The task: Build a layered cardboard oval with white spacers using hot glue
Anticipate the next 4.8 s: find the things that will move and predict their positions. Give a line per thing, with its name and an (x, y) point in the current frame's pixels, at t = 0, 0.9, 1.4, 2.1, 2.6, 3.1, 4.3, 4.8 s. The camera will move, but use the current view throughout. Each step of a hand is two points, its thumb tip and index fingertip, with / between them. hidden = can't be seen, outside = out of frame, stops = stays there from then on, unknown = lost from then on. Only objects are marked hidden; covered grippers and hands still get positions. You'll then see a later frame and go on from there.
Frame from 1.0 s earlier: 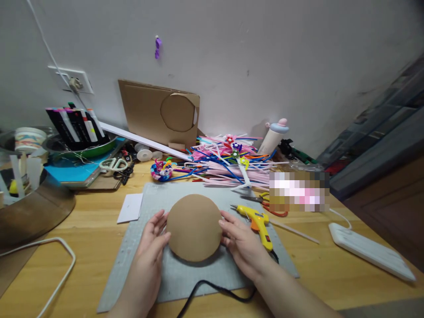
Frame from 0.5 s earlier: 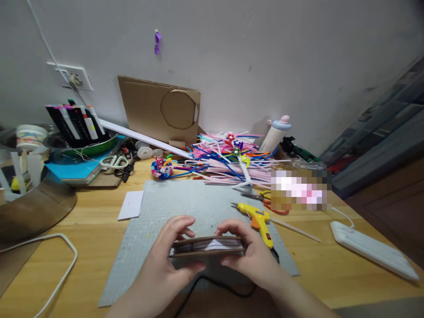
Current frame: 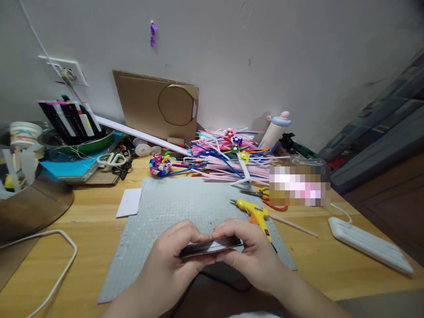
layered brown cardboard oval: (209, 247) (204, 252) (205, 240) (196, 260) (198, 273) (200, 236) (206, 233) (198, 223)
left hand: (212, 254)/(209, 251) (208, 261)/(211, 248) (182, 250)/(201, 233) (170, 285)/(160, 237) (186, 284)/(195, 273) (189, 236)/(180, 215) (207, 233)/(220, 213) (193, 214)/(191, 194)
right hand: (212, 255)/(212, 245) (218, 255)/(213, 242) (212, 247)/(214, 222) (210, 267)/(209, 254) (213, 277)/(206, 265) (217, 240)/(216, 217) (202, 239)/(196, 230) (209, 211)/(213, 195)

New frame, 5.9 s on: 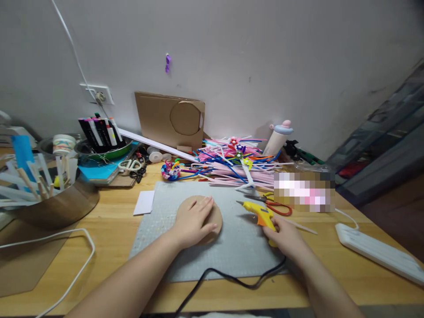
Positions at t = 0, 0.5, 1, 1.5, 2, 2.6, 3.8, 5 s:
yellow hot glue gun: (262, 216) (255, 214) (239, 224) (235, 231) (237, 230) (225, 236) (235, 225) (241, 226)
white rectangular spacer: (144, 202) (144, 202) (184, 203) (203, 214) (200, 216) (196, 225) (200, 227) (195, 213)
left hand: (216, 223)/(214, 200) (153, 209)/(129, 210) (179, 220)/(168, 206) (190, 231)/(188, 211) (190, 234)/(190, 214) (194, 240)/(187, 221) (199, 242)/(194, 220) (195, 228)/(177, 212)
right hand: (262, 227)/(266, 227) (247, 227)/(246, 225) (236, 227)/(227, 233) (228, 237)/(225, 244) (230, 239)/(227, 240) (224, 246)/(220, 244) (228, 227)/(227, 233) (238, 224)/(229, 237)

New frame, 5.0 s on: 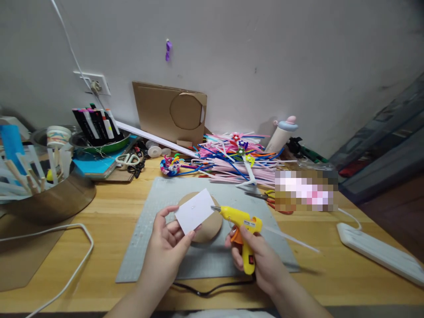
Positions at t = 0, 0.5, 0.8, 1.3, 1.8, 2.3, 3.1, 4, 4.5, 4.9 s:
yellow hot glue gun: (244, 226) (239, 233) (241, 231) (246, 228) (249, 229) (239, 228) (246, 235) (252, 228) (245, 237) (251, 233)
white rectangular spacer: (195, 211) (198, 213) (205, 219) (206, 220) (198, 218) (204, 228) (193, 220) (192, 221) (193, 228) (194, 227)
left hand: (195, 228)/(176, 210) (188, 239)/(180, 222) (182, 244)/(197, 237) (193, 247)/(210, 240) (194, 237)/(183, 215) (198, 247)/(191, 221) (188, 241)/(185, 217) (184, 235)/(175, 213) (180, 241)/(175, 219) (186, 243)/(176, 217)
right hand: (240, 224)/(230, 237) (237, 229)/(230, 244) (238, 227)/(231, 242) (241, 225)/(233, 238) (243, 231)/(234, 238) (234, 230)/(230, 244) (237, 240)/(245, 248) (250, 222)/(245, 241) (243, 232)/(243, 254) (249, 236)/(243, 250)

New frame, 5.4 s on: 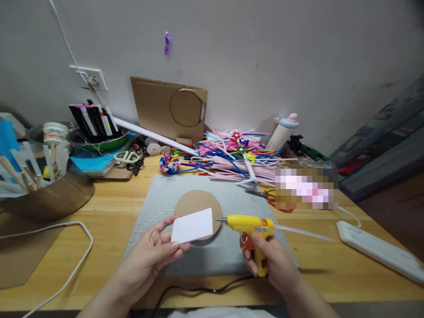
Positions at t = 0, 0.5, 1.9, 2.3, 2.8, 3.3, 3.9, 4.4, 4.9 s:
layered brown cardboard oval: (198, 216) (198, 216) (198, 216) (198, 216) (198, 215) (200, 214) (199, 217) (195, 223) (182, 198)
yellow hot glue gun: (253, 231) (259, 223) (253, 213) stops
white rectangular spacer: (192, 226) (142, 205) (119, 204) stops
left hand: (183, 244)/(176, 217) (146, 217)/(127, 204) (181, 235)/(182, 215) (195, 228)/(205, 216) (188, 210)/(180, 189) (190, 217)/(184, 189) (196, 224)/(191, 218) (185, 204)/(178, 195) (170, 196)/(163, 188)
right hand: (250, 232)/(244, 246) (257, 224)/(249, 231) (258, 221)/(255, 226) (208, 245)/(200, 220) (205, 225)/(210, 198) (209, 221)/(210, 206) (204, 227)/(205, 216) (217, 209)/(222, 191) (214, 214)/(213, 198)

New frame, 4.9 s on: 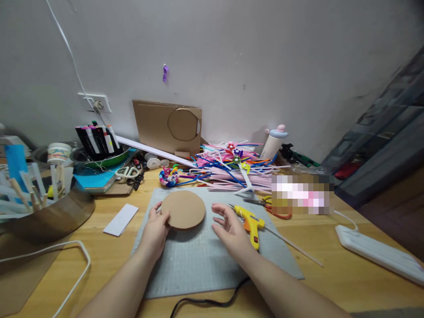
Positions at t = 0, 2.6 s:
yellow hot glue gun: (251, 222) (218, 221)
right hand: (214, 225)/(213, 209) (220, 259)/(213, 251)

